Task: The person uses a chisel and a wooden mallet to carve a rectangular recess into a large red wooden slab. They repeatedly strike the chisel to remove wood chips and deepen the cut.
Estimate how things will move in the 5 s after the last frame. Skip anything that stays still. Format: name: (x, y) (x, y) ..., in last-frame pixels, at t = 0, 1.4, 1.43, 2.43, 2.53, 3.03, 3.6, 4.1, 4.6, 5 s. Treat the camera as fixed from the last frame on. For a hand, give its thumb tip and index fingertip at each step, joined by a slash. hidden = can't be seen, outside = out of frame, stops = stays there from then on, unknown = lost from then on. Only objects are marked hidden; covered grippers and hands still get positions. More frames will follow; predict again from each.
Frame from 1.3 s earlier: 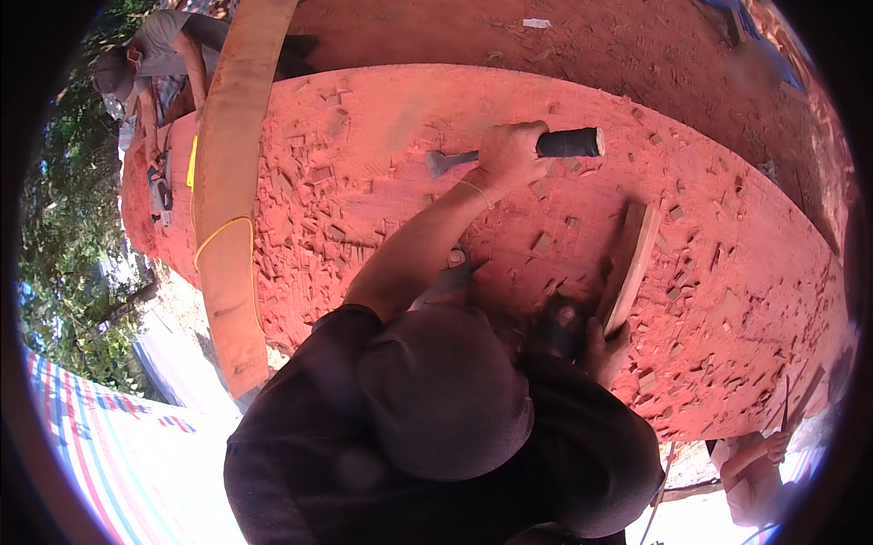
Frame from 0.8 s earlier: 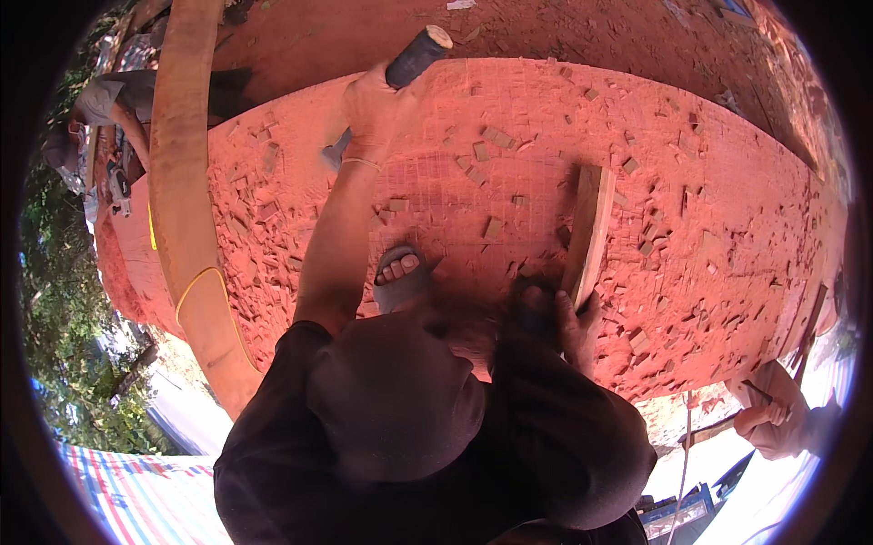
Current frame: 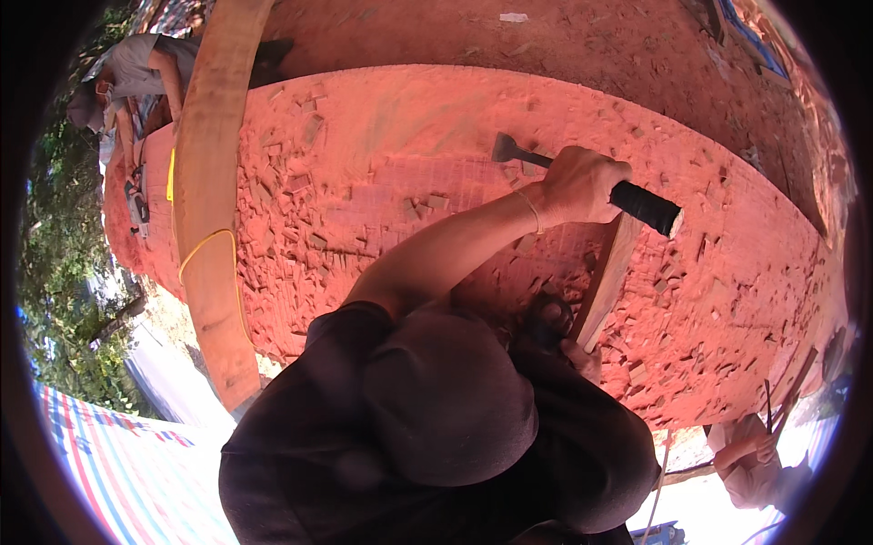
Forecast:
chisel with black-wrapped handle: (622, 195) (619, 168) (621, 169) (610, 136) (606, 139) (609, 151) (603, 154) (567, 178) (600, 151) (593, 150)
long wooden club mallet: (606, 283) (690, 251) (704, 259) (805, 352) (801, 333) (792, 320) (796, 310) (738, 254) (821, 306) (769, 283)
left hand: (615, 198)/(612, 187) (610, 172)/(608, 161) (608, 176)/(607, 165) (607, 144)/(600, 136) (603, 150)/(598, 140) (599, 157)/(595, 148) (592, 163)/(588, 153) (560, 180)/(553, 167) (589, 165)/(583, 149) (582, 164)/(576, 150)
right hand: (565, 345)/(570, 329) (673, 291)/(683, 285) (670, 305)/(680, 299) (840, 365)/(842, 343) (838, 340)/(839, 317) (827, 305)/(817, 285) (819, 287)/(810, 272) (681, 293)/(683, 289) unknown

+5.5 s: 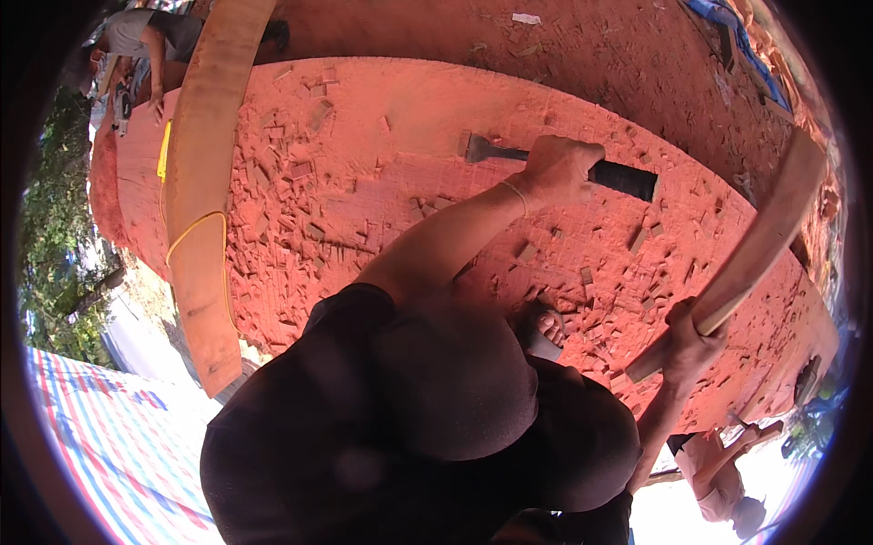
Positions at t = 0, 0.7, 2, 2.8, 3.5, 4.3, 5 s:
chisel with black-wrapped handle: (600, 173) (587, 173) (574, 174) (576, 163) (560, 165) stops
long wooden club mallet: (745, 267) (774, 368) (781, 378) (742, 316) (769, 343) (743, 306) (622, 234)
left hand: (590, 180)/(588, 169) (579, 181)/(575, 168) (575, 189)/(571, 172) (574, 172)/(565, 161) (558, 173)/(550, 162) (556, 166)/(547, 158) (555, 163)/(546, 153)
right hand: (687, 308)/(694, 305) (792, 347)/(782, 333) (812, 384)/(815, 368) (714, 312)/(712, 304) (786, 322)/(777, 301) (745, 279)/(742, 261) (588, 287)/(602, 282)

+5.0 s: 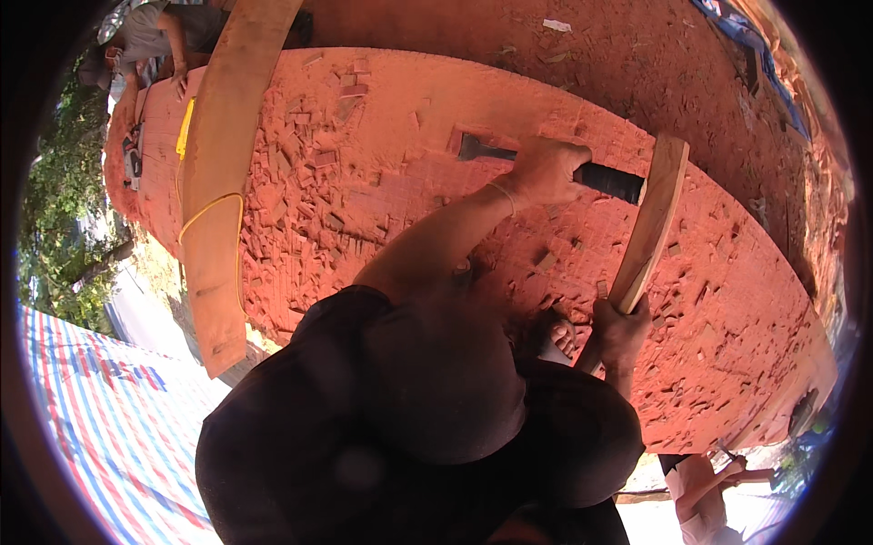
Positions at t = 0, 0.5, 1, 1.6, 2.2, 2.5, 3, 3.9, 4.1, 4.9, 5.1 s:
chisel with black-wrapped handle: (587, 174) (579, 177) (577, 175) (565, 175) (583, 155) (584, 157) (583, 156) (555, 149) (550, 153) (560, 168) (552, 163)
long wooden club mallet: (641, 251) (638, 243) (711, 291) (769, 354) (633, 231) (776, 358) (774, 367) (723, 290) (674, 247) (763, 351) (631, 232)
left hand: (582, 174)/(574, 164) (575, 185)/(570, 172) (561, 178)/(553, 167) (567, 184)/(558, 170) (583, 169)/(570, 155) (580, 165)/(569, 155) (576, 163)/(566, 153) (557, 162)/(546, 146) (556, 163)/(543, 149) (561, 184)/(547, 162) (555, 175)/(542, 156)
right hand: (604, 301)/(617, 297) (614, 289)/(621, 285) (660, 287)/(661, 282) (737, 348)/(741, 325) (602, 296)/(624, 289) (809, 328)/(802, 312) (775, 327)/(765, 318) (680, 299)/(687, 281) (627, 303)/(639, 296) (748, 315)/(739, 296) (592, 287)/(605, 278)

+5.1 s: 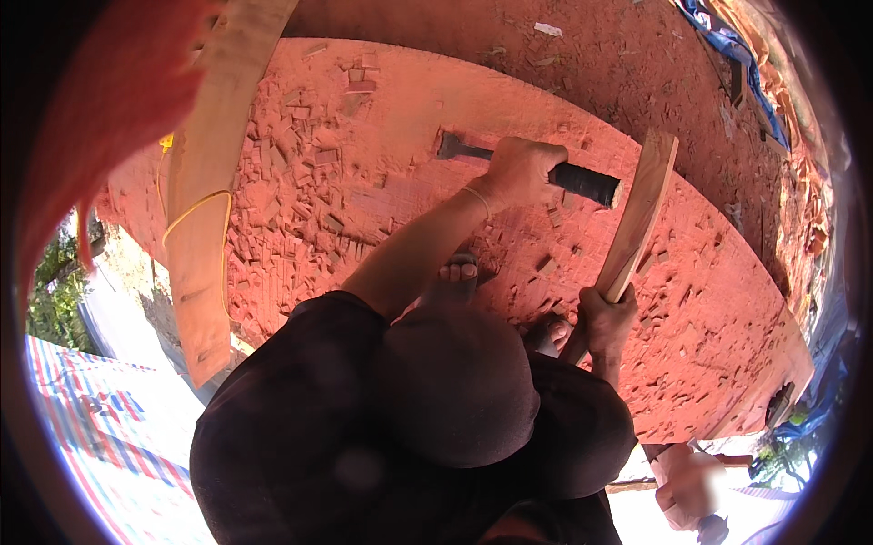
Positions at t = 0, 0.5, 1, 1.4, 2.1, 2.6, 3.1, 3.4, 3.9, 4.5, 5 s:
chisel with black-wrapped handle: (562, 176) (564, 174) (562, 168) (534, 168) (539, 153) (545, 161) (532, 154) (530, 148) (534, 152) (516, 155) (523, 205)
long wooden club mallet: (630, 243) (692, 274) (733, 334) (737, 326) (628, 216) (616, 203) (727, 297) (727, 279) (685, 226) (670, 243) (713, 298)
left hand: (564, 186)/(554, 168) (564, 184)/(551, 171) (560, 178)/(548, 164) (542, 175)/(532, 164) (545, 157)/(535, 149) (544, 176)/(535, 162) (541, 164)/(527, 151) (538, 157)/(524, 147) (538, 161)/(527, 150) (525, 173)/(514, 161) (526, 208)/(521, 196)
right hand: (594, 292)/(604, 284) (671, 285)/(675, 275) (728, 291)/(722, 282) (701, 317)/(699, 318) (598, 265)/(611, 258) (614, 259)/(622, 251) (715, 258)/(710, 245) (693, 284)/(694, 273) (644, 281)/(649, 276) (616, 292)/(623, 287) (670, 312)/(670, 308)

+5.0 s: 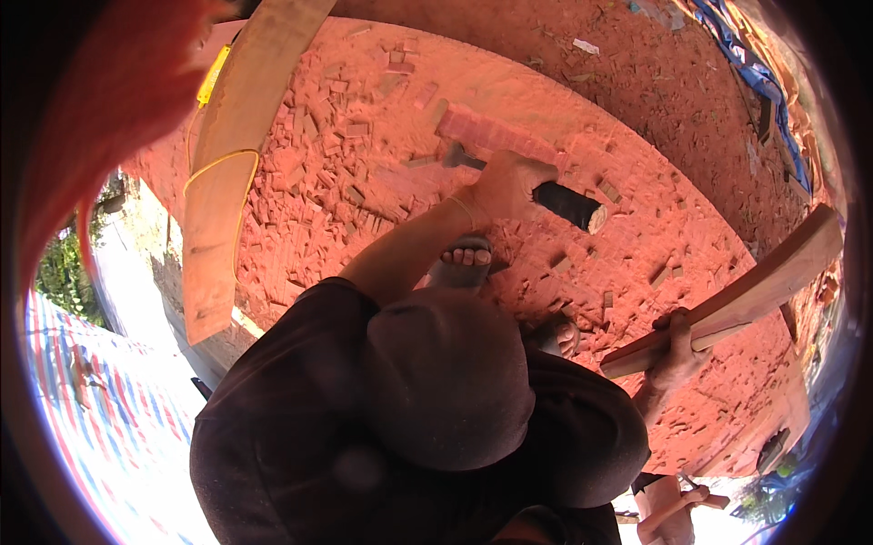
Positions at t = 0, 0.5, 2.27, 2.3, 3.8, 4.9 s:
chisel with black-wrapped handle: (544, 195) (545, 188) (526, 181) (525, 181) (552, 127) (544, 137)
long wooden club mallet: (726, 308) (637, 241) (637, 242) (655, 250) (620, 161) (615, 198)
left hand: (546, 198)/(543, 186) (549, 196)/(539, 182) (530, 184)/(524, 174) (531, 185)/(525, 175) (555, 139)/(542, 130) (544, 145)/(534, 136)
right hand: (681, 318)/(681, 315) (599, 306)/(614, 298) (592, 289)/(605, 284) (605, 295)/(616, 292) (625, 228)/(636, 226) (600, 246)/(611, 245)

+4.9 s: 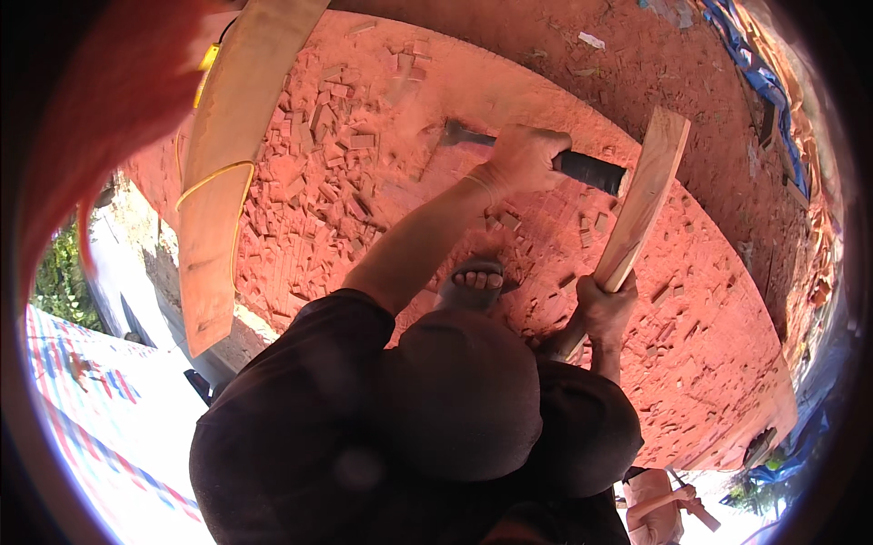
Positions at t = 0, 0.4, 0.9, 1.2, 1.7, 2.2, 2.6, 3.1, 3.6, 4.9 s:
chisel with black-wrapped handle: (565, 162) (567, 155) (545, 210) (544, 187) (548, 182) (548, 193) (529, 223) (529, 212) stops
long wooden club mallet: (630, 229) (742, 339) (733, 309) (763, 355) (688, 265) (639, 257) (732, 319) (720, 309) (603, 244) (718, 306)
left hand: (563, 170)/(554, 161) (563, 163)/(553, 152) (540, 206)/(544, 192) (545, 193)/(543, 181) (550, 189)/(545, 177) (537, 203)/(537, 189) (526, 231)/(525, 217) (525, 224)/(523, 210) stops
right hand: (612, 276)/(622, 275) (737, 302)/(736, 286) (687, 308)/(686, 310) (760, 345)/(759, 328) (633, 316)/(644, 308) (600, 309)/(607, 305) (685, 327)/(683, 325) (668, 330)/(667, 328) (598, 311)/(615, 301) (674, 320)/(678, 307)

